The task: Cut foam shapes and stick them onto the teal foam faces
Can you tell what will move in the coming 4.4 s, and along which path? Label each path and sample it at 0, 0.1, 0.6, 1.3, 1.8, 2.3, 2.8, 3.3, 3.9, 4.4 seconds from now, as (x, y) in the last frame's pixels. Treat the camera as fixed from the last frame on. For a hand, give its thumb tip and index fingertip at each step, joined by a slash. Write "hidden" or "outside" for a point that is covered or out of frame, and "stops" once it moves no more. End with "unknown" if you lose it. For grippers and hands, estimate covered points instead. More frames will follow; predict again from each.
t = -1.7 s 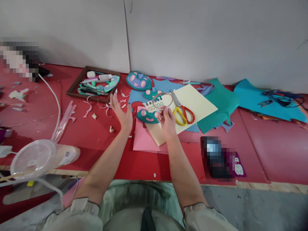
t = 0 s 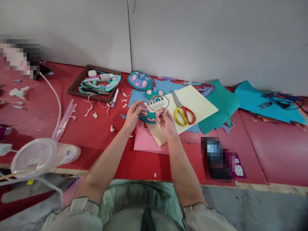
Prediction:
thin roll of white double-sided tape: (158, 104) (153, 107) (142, 112) (146, 110) (153, 103) (153, 104) (152, 105) (155, 104) (158, 104) (159, 104)
left hand: (142, 104)/(143, 104) (143, 105)/(144, 104) (145, 107)/(145, 107) (142, 105)/(141, 102) (150, 112)/(145, 106) (147, 109)/(144, 110) (144, 108)/(143, 109) (147, 110)/(144, 109) (147, 111)/(147, 109) (141, 107)/(142, 107)
right hand: (165, 109)/(160, 113) (160, 112)/(155, 116) (174, 108)/(176, 105) (148, 118)/(148, 119) (153, 113)/(151, 115) (152, 113)/(150, 114) (152, 114)/(150, 115) (153, 113)/(152, 113) (155, 112)/(153, 111) (156, 112)/(152, 111)

